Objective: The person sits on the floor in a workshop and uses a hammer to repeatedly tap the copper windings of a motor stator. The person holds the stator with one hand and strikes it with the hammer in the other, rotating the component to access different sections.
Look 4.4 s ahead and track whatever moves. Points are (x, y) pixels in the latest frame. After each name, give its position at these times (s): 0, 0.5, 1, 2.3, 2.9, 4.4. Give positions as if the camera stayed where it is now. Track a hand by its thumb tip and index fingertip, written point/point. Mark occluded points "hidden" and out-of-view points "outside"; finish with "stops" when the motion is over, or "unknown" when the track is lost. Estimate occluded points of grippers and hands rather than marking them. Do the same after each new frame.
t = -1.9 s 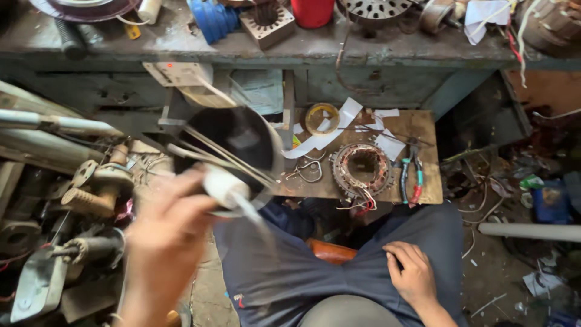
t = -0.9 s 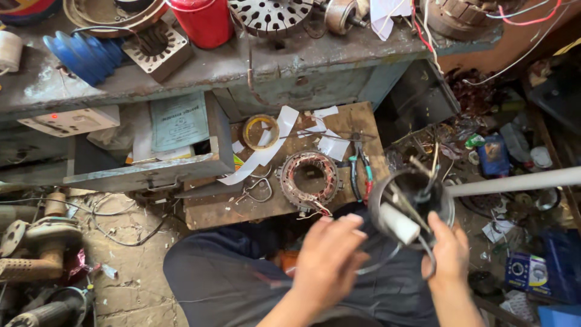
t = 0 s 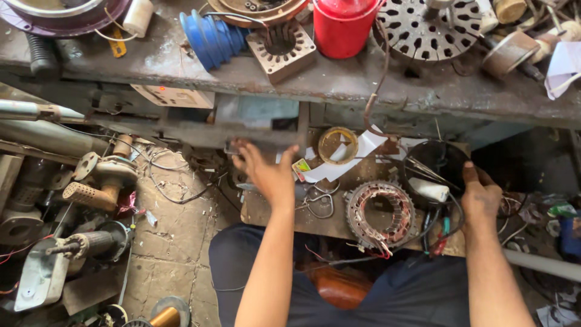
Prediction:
blue-grey drawer: (231, 125) (252, 101) stops
dark grey power cable: (404, 245) (404, 245) (404, 245) (561, 285) (509, 260) (469, 243)
red-headed hammer with grey grip: (43, 55) hidden hidden hidden hidden (9, 56)
left hand: (296, 147)/(243, 139) (269, 173)/(254, 158) (341, 294)/(336, 274) outside (386, 296)/(397, 293) (39, 59)/(1, 49)
right hand: (468, 166)/(464, 167) (495, 205)/(487, 200) (407, 304)/(415, 293) outside (551, 279)/(554, 276) (435, 292)/(434, 284)

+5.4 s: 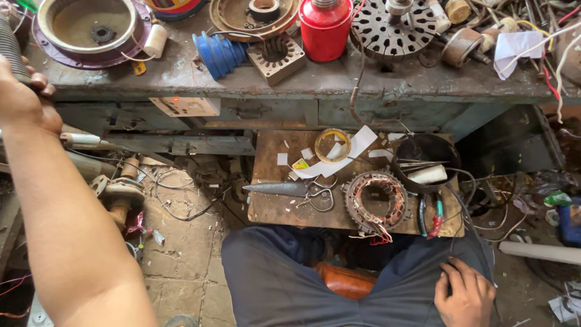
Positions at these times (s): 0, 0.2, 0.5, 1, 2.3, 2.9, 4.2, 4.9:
red-headed hammer with grey grip: (9, 45) (6, 40) (133, 91) (423, 206) (449, 289) (448, 287) (397, 276) (377, 264)
large metal scissors: (292, 190) (292, 190) (292, 190) (292, 190) (313, 152) (320, 143) stops
motor stator with copper windings: (376, 201) (376, 201) (376, 201) (376, 201) (376, 201) (376, 201) (344, 190) (346, 196)
left hand: outside/(20, 56) outside/(19, 40) outside/(23, 37) (381, 282)/(384, 255) (288, 169)/(289, 148) (356, 200)/(358, 182) (346, 161)/(339, 155) (340, 200)/(345, 167)
right hand: (446, 273)/(445, 264) (446, 274)/(445, 265) (449, 272)/(448, 264) (439, 287)/(442, 257) (433, 299)/(433, 288) (431, 299)/(432, 287) (392, 287)/(400, 254) (372, 278)/(375, 243)

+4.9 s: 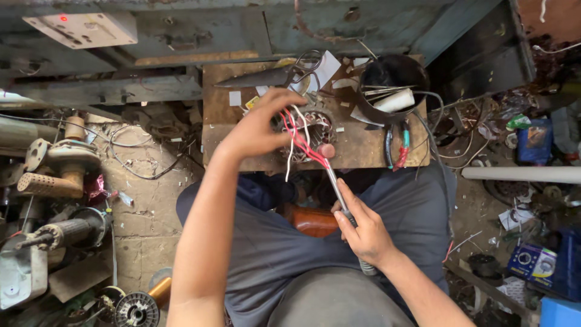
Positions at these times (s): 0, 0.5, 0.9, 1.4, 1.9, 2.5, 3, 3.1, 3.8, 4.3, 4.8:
red-headed hammer with grey grip: (343, 202) (366, 208) (364, 208) (389, 198) (359, 194) (384, 187) (369, 187) (360, 186) (369, 179) (360, 179) (356, 172)
left hand: (298, 137)/(301, 99) (300, 116)/(290, 84) (295, 146)/(269, 127) (194, 170)/(196, 166) (334, 163)/(321, 137) (329, 163)/(317, 139) (329, 161)/(318, 134) (329, 161)/(318, 135) (331, 163)/(321, 136) stops
right hand: (338, 216)/(340, 180) (363, 217)/(365, 186) (364, 216)/(366, 185) (390, 205)/(393, 170) (363, 194)/(362, 166) (380, 194)/(388, 165) (368, 188)/(372, 159) (359, 190)/(363, 160) (360, 185)/(362, 155) (361, 181)/(360, 153) (359, 172)/(356, 147)

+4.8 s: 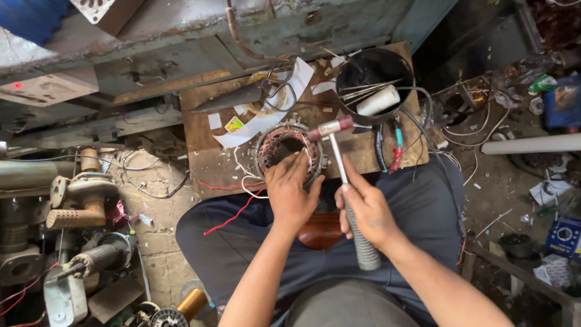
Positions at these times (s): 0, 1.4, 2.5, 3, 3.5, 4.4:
red-headed hammer with grey grip: (346, 186) (342, 225) (370, 203) (358, 207) (386, 193) (352, 210)
motor stator with copper windings: (290, 153) (288, 154) (291, 161) (288, 165) (289, 164) (286, 168)
left hand: (320, 178)/(306, 151) (318, 179)/(304, 153) (318, 192)/(307, 169) (316, 196)/(307, 166) stops
right hand: (347, 187)/(343, 158) (337, 230)/(340, 195) (369, 208)/(367, 175) (359, 210)/(353, 178) (383, 205)/(387, 171) (357, 210)/(355, 177)

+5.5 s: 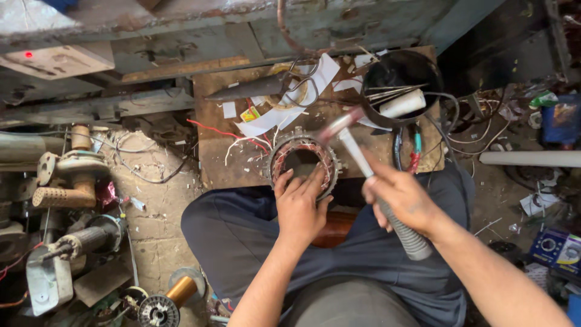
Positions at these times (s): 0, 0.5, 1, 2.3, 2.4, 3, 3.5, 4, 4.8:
red-headed hammer with grey grip: (370, 180) (372, 180) (379, 192) (384, 228) (385, 226) (393, 205) (363, 224) (372, 216) (362, 209)
left hand: (328, 198)/(322, 167) (327, 198)/(323, 166) (328, 198)/(322, 168) (294, 200)/(301, 180) (278, 197)/(290, 182) (311, 215)/(310, 173) (321, 194)/(315, 167) stops
right hand: (370, 181)/(359, 151) (371, 181)/(360, 153) (378, 194)/(372, 162) (383, 229)/(383, 195) (383, 229)/(384, 195) (390, 212)/(395, 175) (367, 224)/(371, 187) (363, 226)/(366, 190) (364, 211)/(365, 176)

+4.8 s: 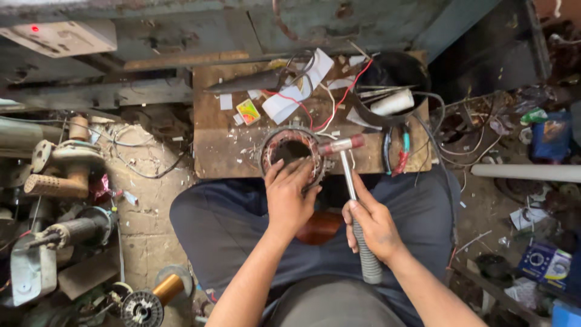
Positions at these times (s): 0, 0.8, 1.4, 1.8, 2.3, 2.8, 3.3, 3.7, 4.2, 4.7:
red-headed hammer with grey grip: (354, 202) (365, 172) (361, 169) (376, 199) (383, 225) (410, 196) (382, 191) (391, 198) (353, 210) (347, 214)
left hand: (317, 189)/(312, 162) (318, 186)/(313, 160) (320, 186)/(313, 160) (323, 181)/(303, 156) (280, 195)/(290, 179) (287, 197)/(294, 163) (315, 185)/(309, 153) stops
right hand: (356, 203)/(358, 170) (365, 174)/(356, 145) (360, 171)/(350, 144) (375, 202)/(374, 170) (381, 229)/(384, 196) (402, 205)/(417, 167) (383, 195)/(386, 161) (385, 202)/(396, 169) (353, 210)/(356, 178) (345, 218)/(350, 184)

